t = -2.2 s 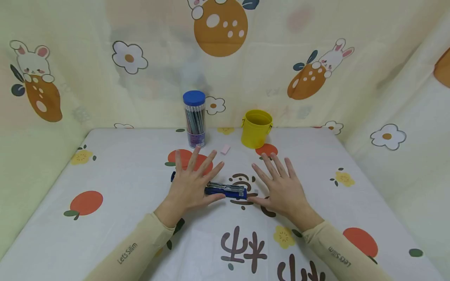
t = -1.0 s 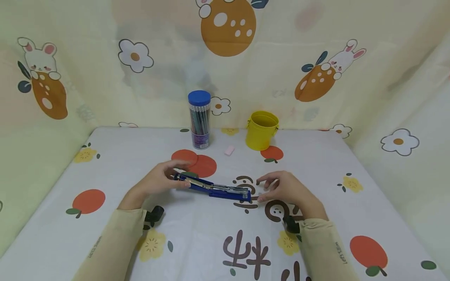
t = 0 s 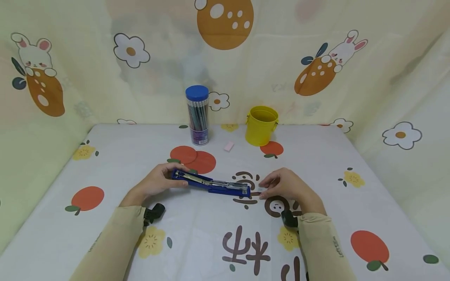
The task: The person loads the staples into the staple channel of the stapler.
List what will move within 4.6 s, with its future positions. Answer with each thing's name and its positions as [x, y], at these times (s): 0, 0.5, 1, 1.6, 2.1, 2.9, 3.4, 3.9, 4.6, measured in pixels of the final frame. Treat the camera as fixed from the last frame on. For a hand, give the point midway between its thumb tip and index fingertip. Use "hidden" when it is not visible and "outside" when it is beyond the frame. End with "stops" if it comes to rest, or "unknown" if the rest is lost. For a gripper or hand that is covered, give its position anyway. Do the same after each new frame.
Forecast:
small silver staple strip: [258, 190] [258, 190] [258, 189] [254, 182] [242, 183] [235, 184] stops
right hand: [265, 190] [265, 190] [265, 189] [262, 183] [252, 183] [245, 186] stops

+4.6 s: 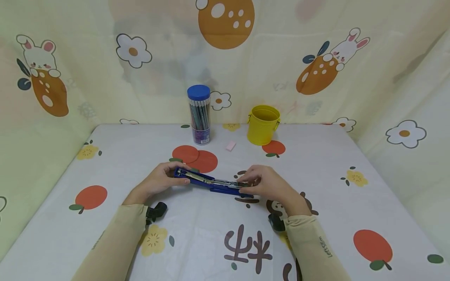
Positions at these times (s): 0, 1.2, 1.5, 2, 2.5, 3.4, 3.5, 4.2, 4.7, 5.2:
small silver staple strip: hidden hidden hidden hidden hidden [266, 195] [266, 195] [265, 192] [254, 182] [240, 184]
right hand: [245, 187] [246, 190] [249, 189] [251, 191] [249, 191] [269, 188] [269, 188] [272, 191] [262, 184] [248, 185]

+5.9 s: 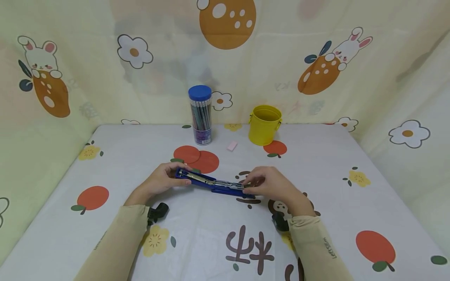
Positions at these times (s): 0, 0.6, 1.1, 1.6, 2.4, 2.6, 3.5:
blue stapler: [214, 185] [214, 185] [215, 185] [215, 185] [216, 184] [217, 182] [233, 183]
left hand: [200, 174] [200, 174] [200, 174] [200, 175] [201, 167] [204, 164] [244, 170]

